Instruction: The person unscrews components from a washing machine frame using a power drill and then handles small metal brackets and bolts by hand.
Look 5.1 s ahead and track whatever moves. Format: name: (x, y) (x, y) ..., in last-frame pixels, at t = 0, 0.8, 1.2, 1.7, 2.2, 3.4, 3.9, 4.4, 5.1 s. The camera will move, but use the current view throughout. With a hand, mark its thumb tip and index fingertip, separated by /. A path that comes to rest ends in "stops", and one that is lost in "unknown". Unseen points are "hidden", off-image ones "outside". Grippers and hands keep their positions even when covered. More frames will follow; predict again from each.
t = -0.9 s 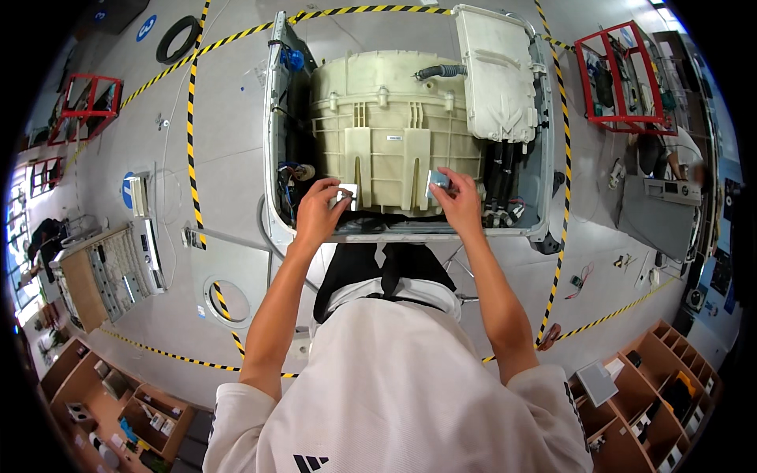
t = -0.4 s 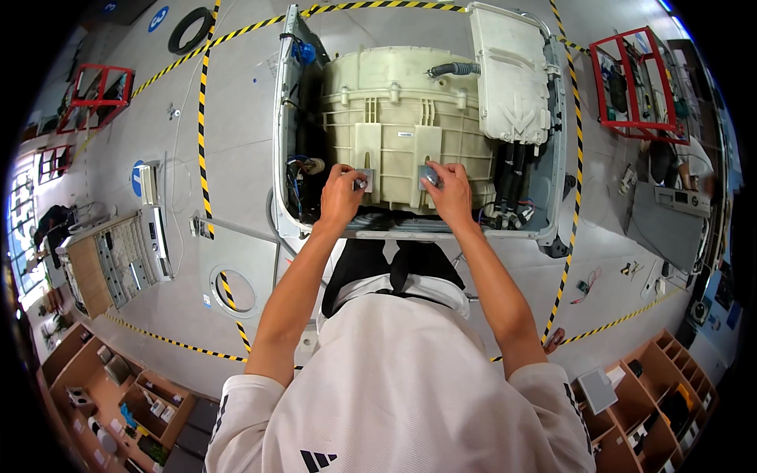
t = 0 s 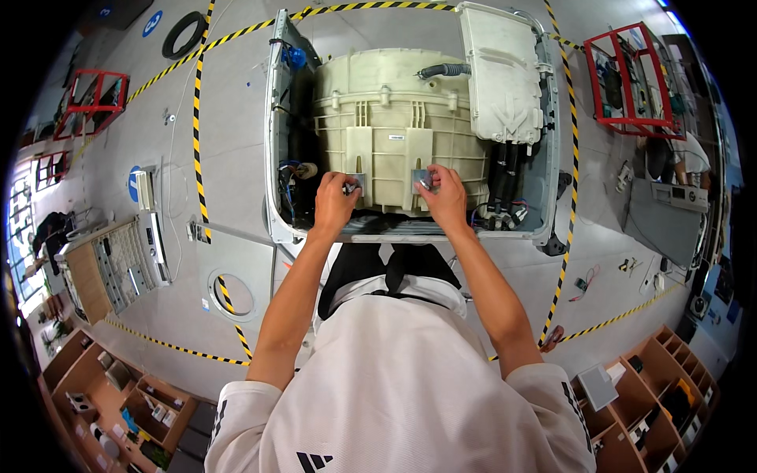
square metal bracket with bolt: (356, 184) (355, 185) (352, 175) (354, 166) (357, 163) (336, 169) (334, 174) (368, 202) (387, 224)
square metal bracket with bolt: (421, 181) (420, 182) (433, 177) (440, 177) (437, 181) (435, 181) (437, 180) (427, 193) (395, 225)
left hand: (356, 190)/(351, 183) (358, 190)/(353, 184) (354, 180)/(348, 175) (357, 167)/(350, 162) (359, 176)/(350, 163) (326, 167)/(335, 168) (321, 171)/(334, 170) (360, 196)/(362, 198) (383, 222)/(381, 215)
right hand: (420, 185)/(431, 170) (419, 187)/(430, 171) (429, 181)/(442, 169) (436, 180)/(450, 170) (432, 184)/(447, 173) (431, 184)/(443, 173) (436, 180)/(440, 178) (435, 189)/(434, 188) (399, 226)/(400, 207)

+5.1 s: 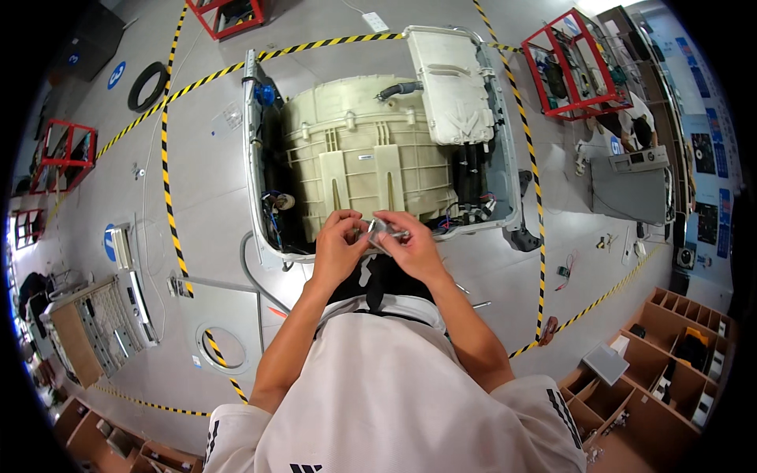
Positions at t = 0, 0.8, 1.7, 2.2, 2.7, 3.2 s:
square metal bracket with bolt: (371, 232) (461, 97) (457, 91) hidden hidden hidden
square metal bracket with bolt: (380, 231) (466, 102) (466, 97) hidden hidden hidden
left hand: (367, 234)/(364, 227) (360, 255)/(357, 244) (404, 307)/(397, 300) (395, 374)/(386, 370) (395, 426)/(390, 425) (350, 455)/(348, 451)
right hand: (383, 231)/(381, 215) (465, 98)/(466, 93) (481, 102)/(489, 90) (348, 239)/(338, 227) (336, 354)/(330, 345) (323, 363)/(325, 357)

